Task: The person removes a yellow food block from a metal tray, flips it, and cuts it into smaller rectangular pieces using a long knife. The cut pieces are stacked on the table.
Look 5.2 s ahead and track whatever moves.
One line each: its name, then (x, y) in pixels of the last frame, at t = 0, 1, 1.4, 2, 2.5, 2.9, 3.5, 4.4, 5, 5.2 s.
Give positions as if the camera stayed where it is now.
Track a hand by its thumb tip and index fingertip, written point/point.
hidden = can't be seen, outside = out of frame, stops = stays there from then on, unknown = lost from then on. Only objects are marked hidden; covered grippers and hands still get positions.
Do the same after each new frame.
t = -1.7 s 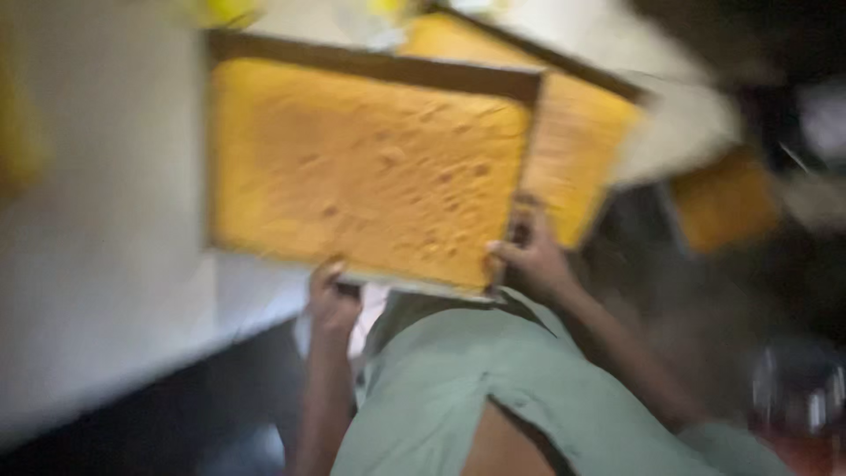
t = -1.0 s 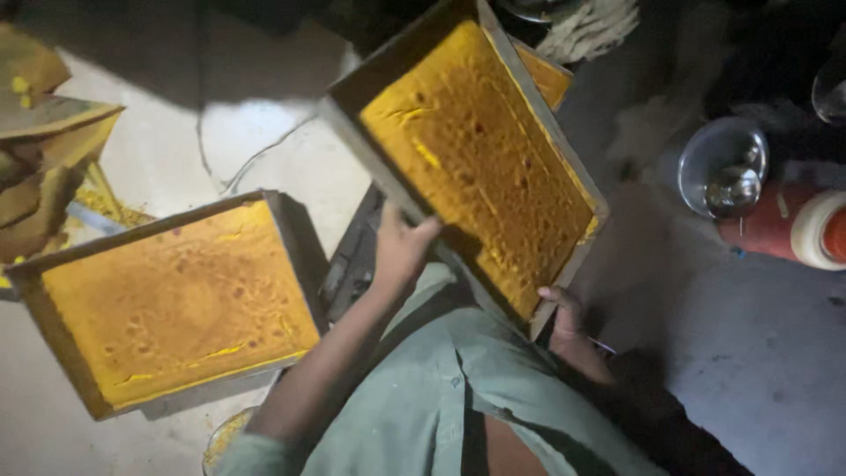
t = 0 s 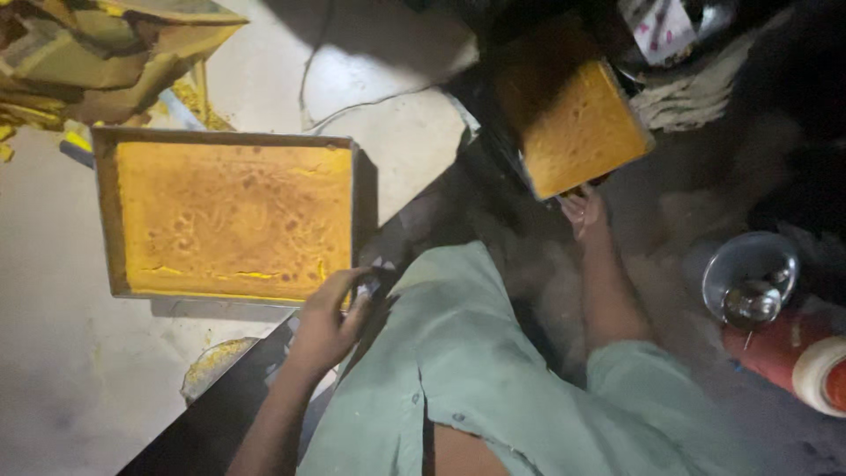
metal tray filled with yellow cake: (571, 116) (550, 159) stops
rectangular metal tray: (227, 217) (181, 335) (84, 375) (44, 400) (33, 397) (26, 402) (25, 397) outside (24, 398) (38, 397)
large yellow cake block: (233, 219) (186, 336) (89, 374) (51, 401) (37, 398) (31, 403) (29, 398) outside (28, 397) (41, 398)
tapered long knife with black handle: hidden (126, 214) (126, 214) (146, 231) outside outside (40, 258) (74, 288) (40, 406) outside
left hand: (365, 297)/(362, 271) (155, 365)/(155, 356) (89, 429)/(53, 436) (94, 400)/(62, 404) (58, 366)/(32, 367) (44, 369)/(23, 369) (50, 371)/(29, 371) (25, 372)/(14, 357) (83, 406)/(59, 402) (67, 415)/(54, 412)
right hand: (588, 174)/(582, 175) (337, 279)/(346, 281) (208, 261)/(225, 250) (235, 202)/(246, 204) (117, 341)/(85, 320) (16, 335)/(1, 341) (127, 242)/(137, 235) (158, 281)/(146, 261) (130, 386)/(127, 360) (99, 462)/(87, 443)

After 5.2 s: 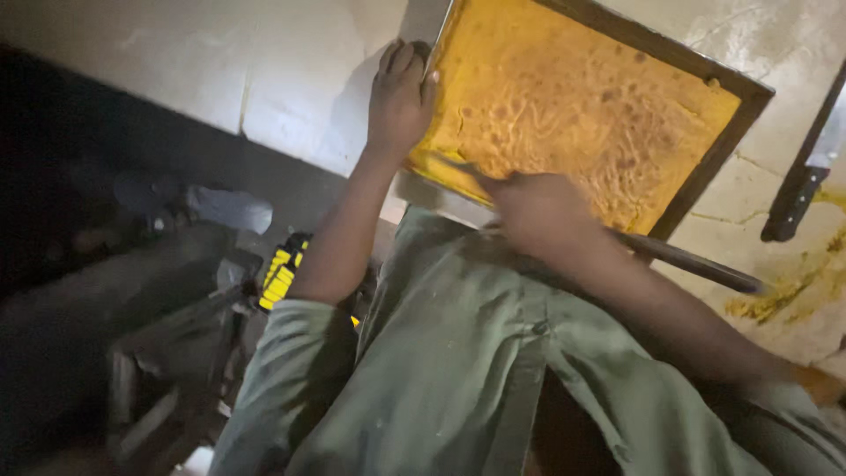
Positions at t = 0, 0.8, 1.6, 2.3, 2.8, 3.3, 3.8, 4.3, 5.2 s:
rectangular metal tray: (582, 119) (580, 153) (491, 80) (487, 67) (576, 127) (594, 137) (626, 142) (515, 87) (509, 65)
large yellow cake block: (575, 119) (570, 133) (557, 122) (561, 126) (566, 133) (554, 124) (576, 110) hidden hidden
tapered long knife with black handle: (582, 225) (662, 288) (463, 150) (442, 216) (678, 276) outside stops
left hand: (432, 76)/(422, 52) (437, 69)/(425, 71) outside outside outside (463, 12)/(445, 7) outside/(412, 14) (320, 77)/(320, 51) (369, 2)/outside
right hand: (496, 216)/(485, 171) (667, 320)/(652, 276) (457, 106)/(465, 37) (425, 226)/(428, 195) (694, 227)/(739, 201) (772, 143)/(809, 130) (750, 118)/(758, 126) (620, 210)/(626, 196) (660, 140)/(652, 131)

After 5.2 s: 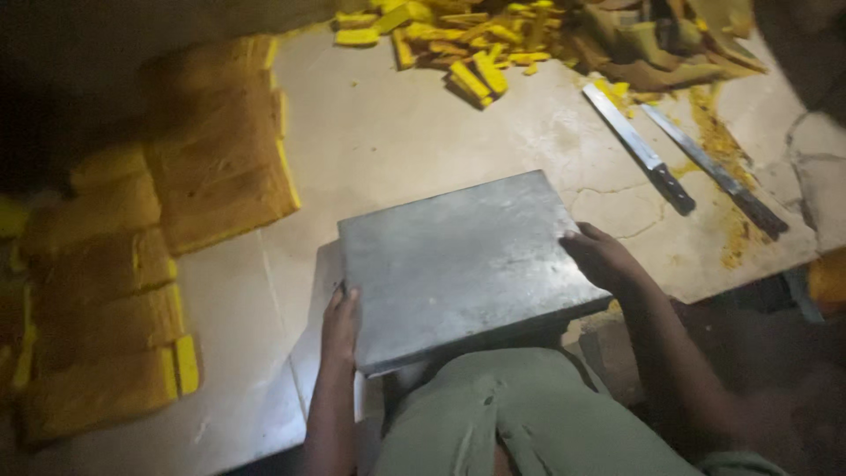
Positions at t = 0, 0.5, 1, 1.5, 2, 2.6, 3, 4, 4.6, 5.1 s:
rectangular metal tray: (469, 271) (462, 196) (734, 218) outside (817, 171) stops
yellow-stained newspaper liner: hidden (495, 280) (495, 280) (495, 280) (495, 280) (495, 280) (454, 258) (521, 267) (693, 254) (721, 240)
left hand: (354, 294)/(355, 283) (338, 313)/(314, 274) (596, 252)/(591, 215) (719, 286)/(715, 268) (641, 292)/(632, 274) (371, 304)/(359, 288) (358, 244)/(350, 237) (498, 315)/(490, 310) (666, 314)/(656, 304) (654, 311)/(643, 296)
right hand: (572, 234)/(563, 231) (685, 254)/(675, 196) (822, 293)/(818, 261) outside (606, 267)/(594, 253) (558, 258)/(559, 259) (566, 218)/(579, 221) (559, 252)/(560, 222) (653, 330)/(622, 296) (697, 192)/(680, 199)

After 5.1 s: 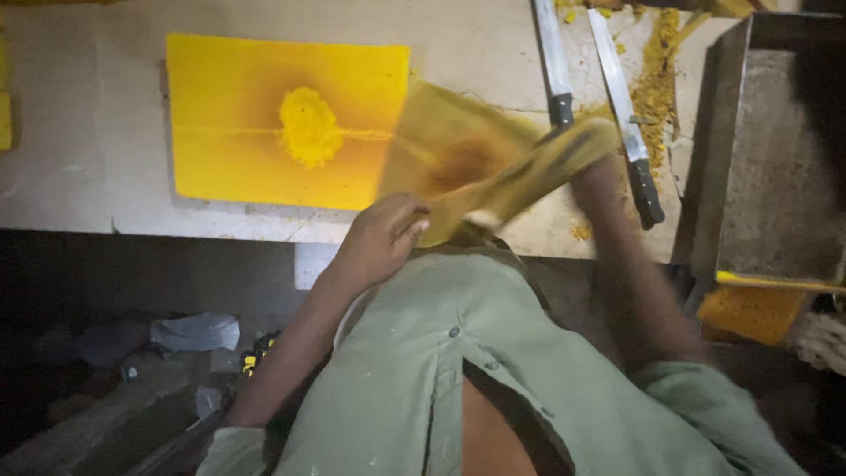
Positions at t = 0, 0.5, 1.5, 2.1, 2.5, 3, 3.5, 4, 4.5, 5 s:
large yellow cake block: (288, 124) (288, 124) (323, 119) (326, 45) (326, 45) (326, 45) (325, 44) (323, 133) (308, 126) (308, 126)
wide long knife with black handle: (554, 63) (554, 63) (554, 63) (554, 63) (554, 63) (554, 63) (554, 63) (554, 63) (550, 80) (438, 126)
left hand: (423, 228)/(423, 211) (355, 223)/(355, 206) (207, 136)/(258, 113) (197, 131)/(154, 103) (494, 227)/(500, 185) (203, 146)/(187, 117) outside (254, 81)/(238, 45) (368, 202)/(353, 161) (234, 173)/(202, 132)
right hand: (580, 132)/(562, 134) outside (460, 138)/(455, 148) (445, 255)/(452, 251) (466, 272)/(474, 256) (426, 135)/(436, 122) outside (379, 92)/(390, 56) (534, 144)/(549, 106) (402, 192)/(416, 179)

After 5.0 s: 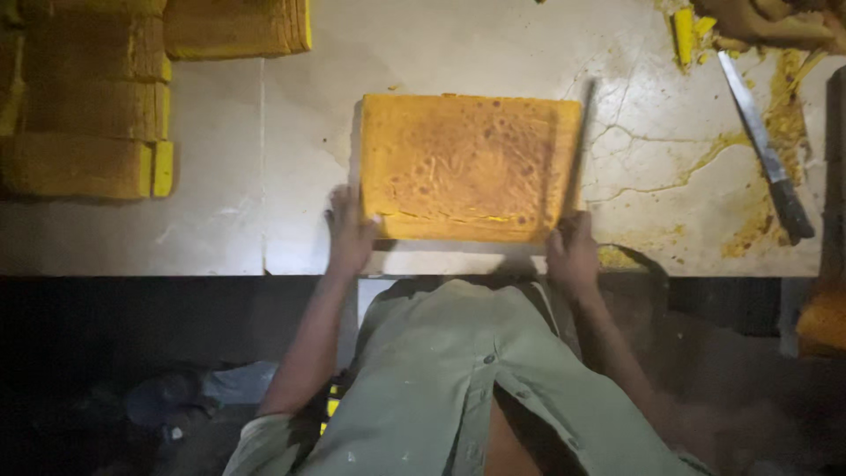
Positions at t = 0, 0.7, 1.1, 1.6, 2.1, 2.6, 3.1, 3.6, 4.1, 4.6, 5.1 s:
wide long knife with black handle: (578, 165) (478, 149) (481, 151) (480, 129) (482, 249) (471, 175) (430, 131) (432, 143) (430, 177) (432, 245) (535, 143)
left hand: (383, 219)/(355, 181) (403, 240)/(376, 182) (456, 248)/(454, 195) (447, 247)/(454, 195) (455, 244)/(459, 192) (400, 251)/(397, 195) (397, 257)/(389, 194) (399, 255)/(393, 193) (403, 244)/(393, 184) (401, 243)/(392, 185) (395, 251)/(387, 194)
right hand: (554, 228)/(567, 215) (468, 196)/(482, 179) (460, 201)/(484, 187) (450, 172)/(479, 148) (479, 307)/(490, 285) (456, 233)/(473, 209) (418, 180)/(431, 160) (410, 184)/(430, 167) (414, 226)/(429, 202) (417, 296)/(439, 264) (525, 205)/(542, 185)

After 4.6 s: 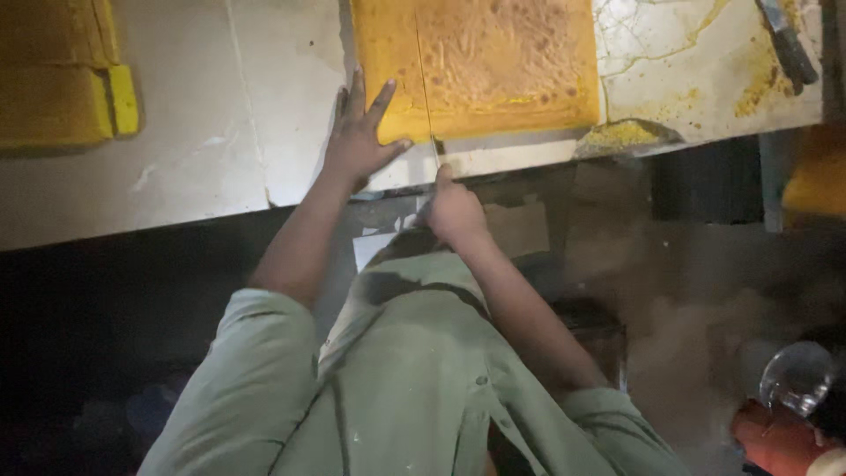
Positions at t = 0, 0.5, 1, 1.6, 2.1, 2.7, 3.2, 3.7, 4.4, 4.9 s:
large yellow cake block: (476, 59) (476, 59) (476, 59) (476, 59) (476, 59) (478, 55) outside outside stops
wide long knife with black handle: (438, 156) (537, 13) (528, 18) (541, 41) (544, 156) (565, 214) (654, 177) (514, 150) outside (687, 55)
left hand: (411, 147)/(393, 77) (403, 160)/(386, 94) (463, 161)/(460, 92) (522, 126)/(520, 72) (524, 133)/(521, 77) (401, 96)/(385, 38) (611, 37)/outside (417, 110)/(396, 81) outside outside
right hand: (434, 206)/(451, 169) (534, 88)/(548, 64) (528, 81)/(541, 56) (535, 100)/(546, 74) (547, 196)/(554, 168) (571, 273)/(561, 286) (634, 215)/(644, 207) (563, 151)/(538, 132) outside (633, 119)/(637, 111)

